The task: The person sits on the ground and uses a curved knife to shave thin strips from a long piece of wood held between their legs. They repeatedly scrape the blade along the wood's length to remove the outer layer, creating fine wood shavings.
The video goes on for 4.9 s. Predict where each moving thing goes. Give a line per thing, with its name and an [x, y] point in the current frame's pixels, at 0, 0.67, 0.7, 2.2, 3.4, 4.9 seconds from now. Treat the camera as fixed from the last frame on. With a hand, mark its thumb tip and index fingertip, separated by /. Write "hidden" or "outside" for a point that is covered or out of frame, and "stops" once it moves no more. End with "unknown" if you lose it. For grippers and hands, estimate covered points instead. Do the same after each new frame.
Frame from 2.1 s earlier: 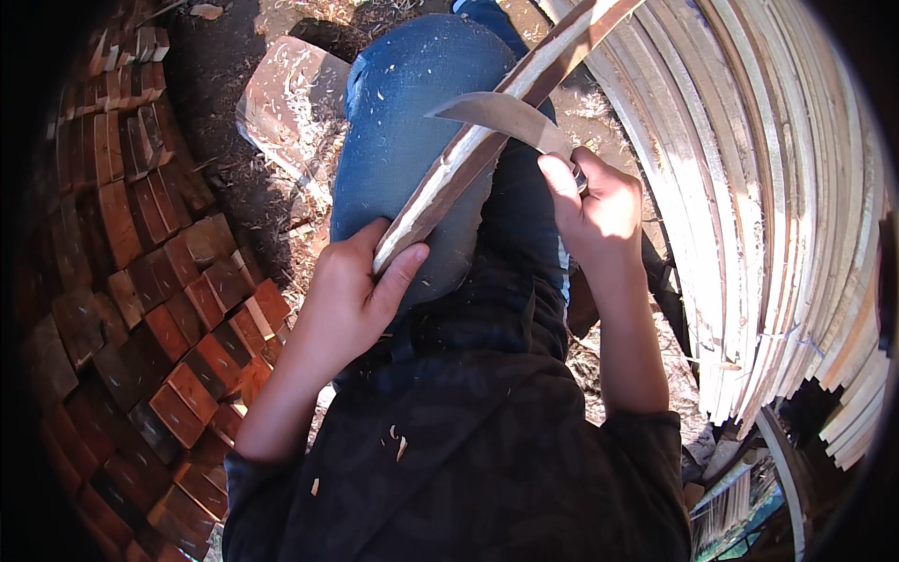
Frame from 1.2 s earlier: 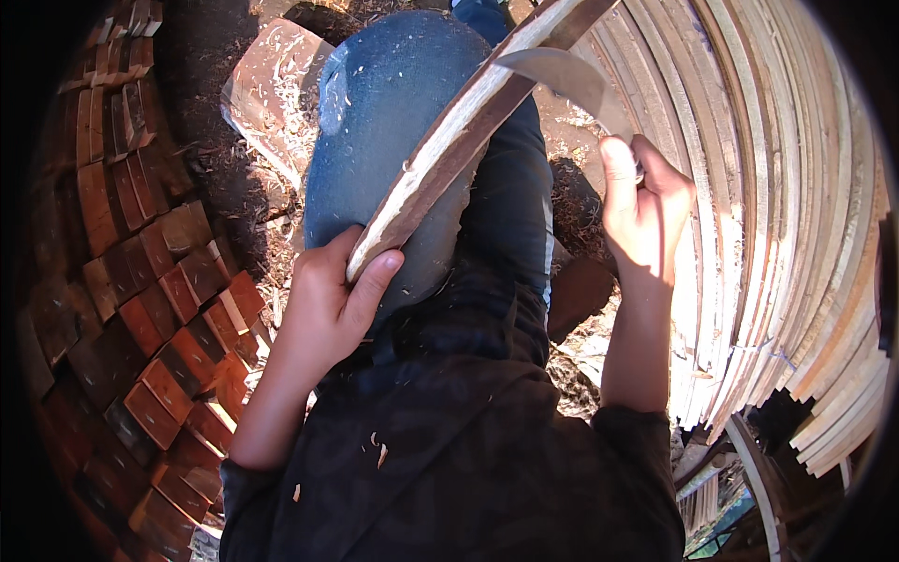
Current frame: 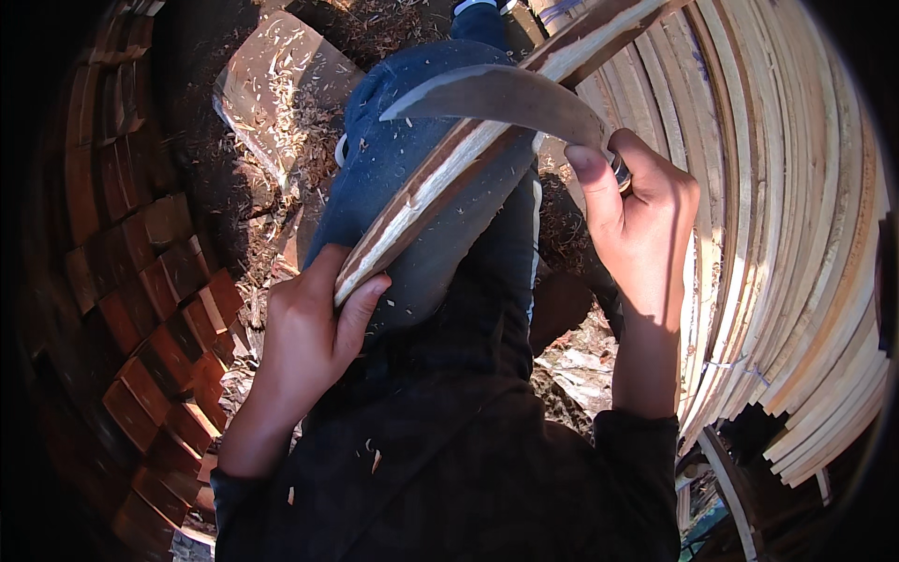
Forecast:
curved knife with wooden handle: [579, 126] [622, 78] [620, 77] [591, 82] [597, 61] [559, 74]
long wooden strip with brown bark: [428, 190] [442, 170] [442, 168] [452, 152] [452, 141] [454, 137]
left hand: [386, 278]/[359, 265] [399, 254]/[368, 253] [399, 254]/[368, 252] [398, 244]/[366, 236] [395, 240]/[365, 228] [395, 237]/[363, 228]
right hand: [552, 152]/[608, 172] [604, 94]/[650, 109] [604, 94]/[649, 110] [586, 132]/[596, 160] [578, 85]/[614, 107] [555, 85]/[575, 99]

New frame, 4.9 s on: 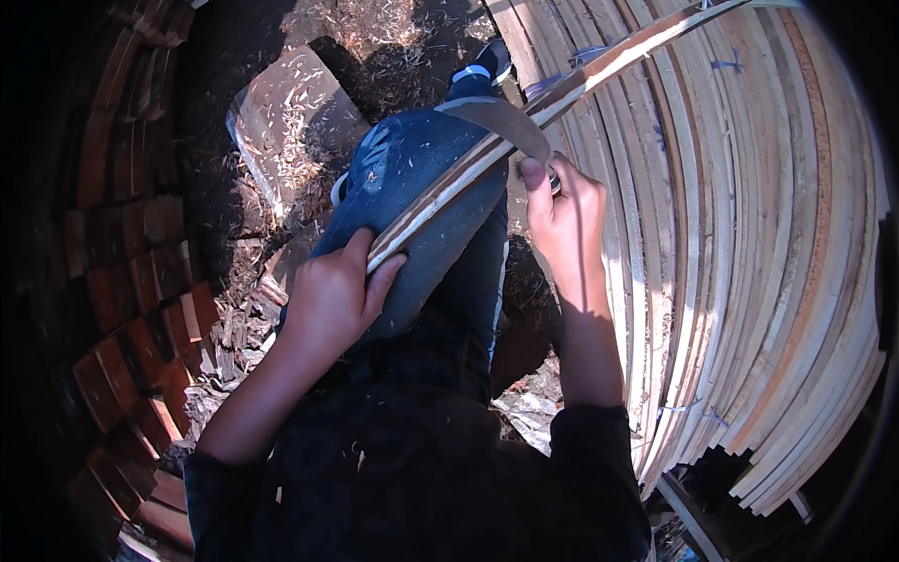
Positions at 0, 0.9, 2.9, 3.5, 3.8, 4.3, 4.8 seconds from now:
curved knife with wooden handle: [534, 145] [591, 152] [603, 127] [587, 102] [605, 103] [600, 104] [545, 147]
right hand: [530, 153]/[544, 164] [576, 168]/[596, 194] [595, 140]/[612, 161] [572, 128]/[591, 160] [585, 117]/[607, 150] [582, 130]/[611, 147] [530, 155]/[573, 165]

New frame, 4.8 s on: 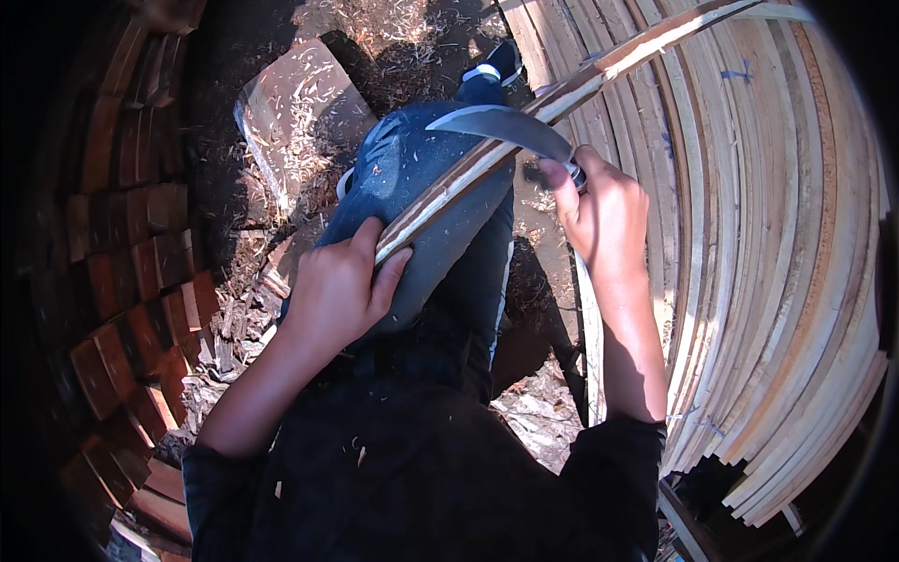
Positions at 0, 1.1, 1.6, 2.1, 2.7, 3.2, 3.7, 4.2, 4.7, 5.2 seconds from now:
curved knife with wooden handle: [555, 148] [709, 83] [658, 103] [705, 82] [573, 120] [569, 131] [639, 116] [661, 124] [553, 205] [679, 226]
long wooden strip with brown bark: [455, 181] [460, 183] [453, 176] [465, 178] [448, 174] [445, 179] [447, 166] [436, 181] [430, 202] [430, 210]
left hand: [400, 250]/[375, 239] [396, 254]/[369, 243] [390, 250]/[369, 237] [398, 255]/[370, 242] [393, 249]/[366, 246] [392, 250]/[367, 244] [373, 248]/[355, 240] [364, 267]/[348, 259] [371, 272]/[355, 259] [381, 266]/[370, 260]
right hand: [540, 154]/[582, 167] [683, 96]/[687, 134] [632, 114]/[649, 139] [684, 92]/[681, 129] [585, 120]/[614, 145] [553, 144]/[570, 166] [622, 120]/[631, 154] [651, 140]/[648, 172] [542, 214]/[544, 229] [626, 260]/[644, 216]

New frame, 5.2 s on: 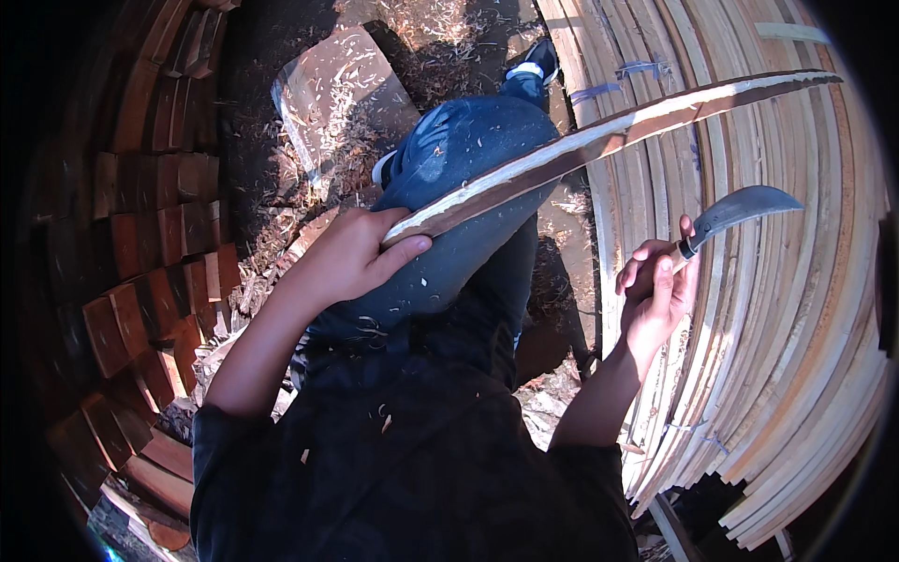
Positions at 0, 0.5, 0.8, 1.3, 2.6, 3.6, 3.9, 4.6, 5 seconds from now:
curved knife with wooden handle: [705, 229] [642, 200] [667, 198] [587, 236] [628, 223] [731, 217] [679, 208] [616, 229] [679, 214]
left hand: [427, 242]/[413, 237] [420, 252]/[398, 233] [415, 249]/[391, 231] stops
right hand: [656, 257]/[673, 219] [636, 250]/[632, 224] [647, 250]/[645, 224] [609, 282]/[613, 250] [661, 274]/[663, 243] [699, 269]/[694, 239] [672, 274]/[667, 244] [642, 279]/[641, 247] [665, 270]/[669, 240]

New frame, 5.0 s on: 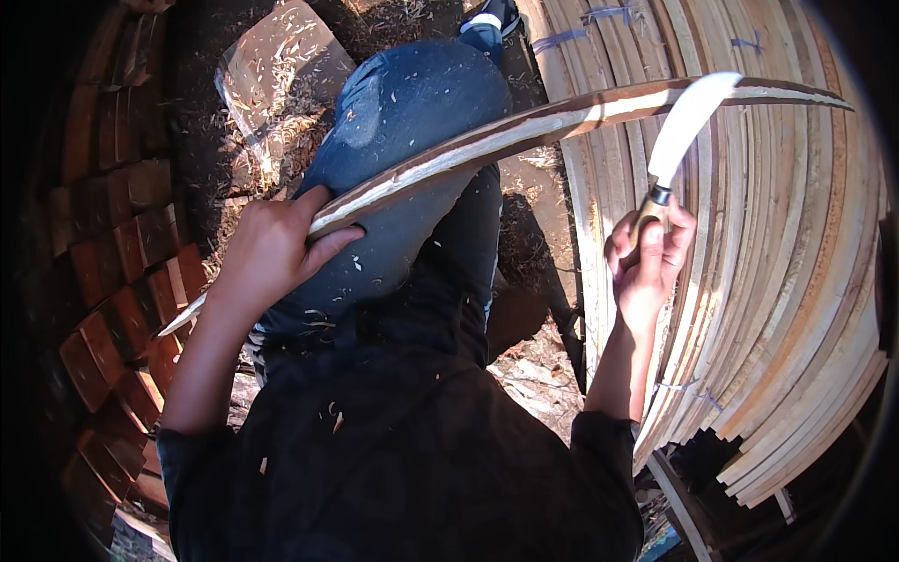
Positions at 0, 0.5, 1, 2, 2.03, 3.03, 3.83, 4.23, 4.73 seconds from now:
curved knife with wooden handle: [662, 167] [711, 171] [705, 175] [695, 188] [734, 197] [519, 206] [661, 162] [585, 167] [624, 169]
right hand: [647, 233]/[651, 198] [680, 228]/[680, 192] [642, 246]/[649, 202] [674, 249]/[683, 217] [689, 254]/[699, 220] [592, 241]/[597, 193] [656, 235]/[669, 196] [567, 259]/[578, 220] [615, 249]/[635, 207]

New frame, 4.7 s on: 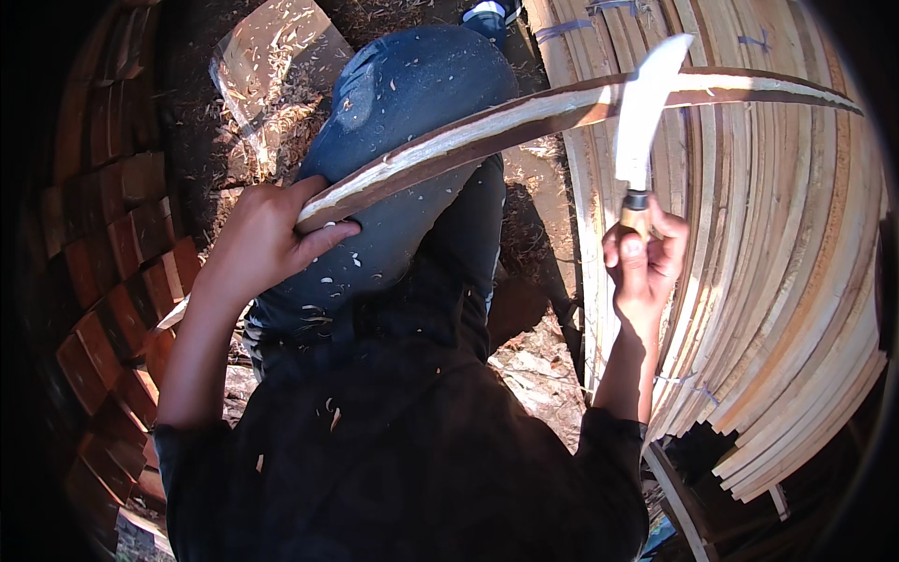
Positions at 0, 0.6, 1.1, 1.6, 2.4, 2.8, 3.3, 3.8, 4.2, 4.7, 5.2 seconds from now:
curved knife with wooden handle: [634, 166] [576, 174] [605, 167] [541, 181] [579, 173] [747, 171] [665, 175] [671, 175] [579, 174] [580, 176] [583, 168]
right hand: [622, 247]/[643, 204] [604, 241]/[624, 201] [627, 234]/[643, 201] [592, 247]/[603, 211] [610, 238]/[629, 203] [681, 231]/[698, 208] [635, 250]/[662, 215] [643, 250]/[673, 216] [614, 246]/[635, 209] [607, 248]/[626, 213] [634, 238]/[656, 200]

